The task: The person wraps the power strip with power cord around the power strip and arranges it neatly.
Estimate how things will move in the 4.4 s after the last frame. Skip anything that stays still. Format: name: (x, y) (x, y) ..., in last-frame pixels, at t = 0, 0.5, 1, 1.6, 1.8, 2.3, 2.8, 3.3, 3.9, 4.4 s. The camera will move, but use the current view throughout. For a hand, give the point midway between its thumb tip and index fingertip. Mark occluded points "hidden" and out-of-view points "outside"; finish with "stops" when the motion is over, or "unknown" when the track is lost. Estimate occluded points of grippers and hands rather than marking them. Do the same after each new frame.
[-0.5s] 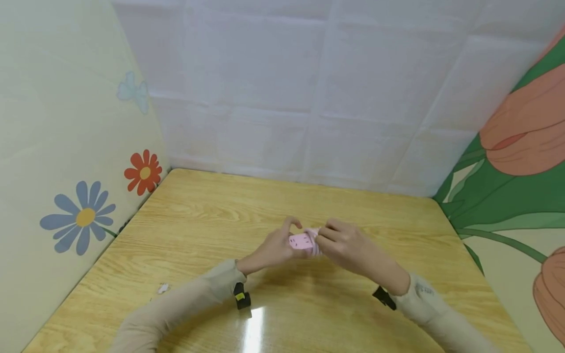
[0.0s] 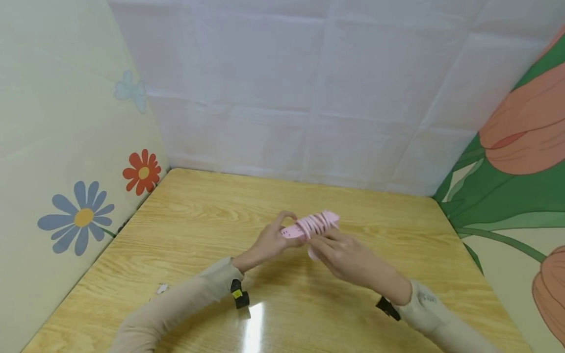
pink power strip with cord: (310, 226) (307, 222) (311, 238) (311, 238) (313, 240) (309, 233) (311, 232) (310, 239) (311, 232) hidden
right hand: (313, 250) (311, 255) (311, 245) (310, 241) (313, 238) (327, 236) (329, 235) (326, 242) (328, 233) unknown

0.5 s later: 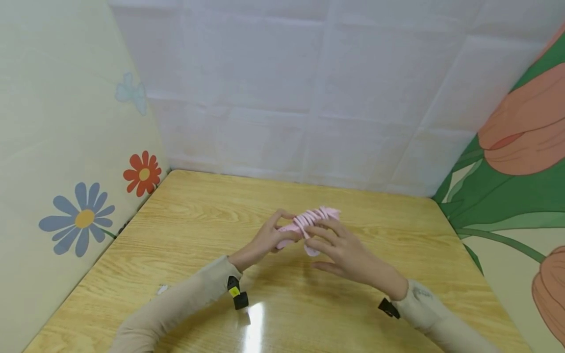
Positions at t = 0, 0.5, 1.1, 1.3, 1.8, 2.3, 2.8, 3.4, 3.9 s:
pink power strip with cord: (306, 223) (311, 238) (311, 239) (312, 240) (308, 234) (311, 233) (310, 239) (311, 233) hidden
left hand: (300, 228) (306, 236) (309, 240) (308, 241) (300, 229) (302, 230) (298, 237) (297, 229) unknown
right hand: (311, 256) (311, 245) (309, 241) (313, 238) (327, 236) (329, 235) (326, 242) (328, 234) unknown

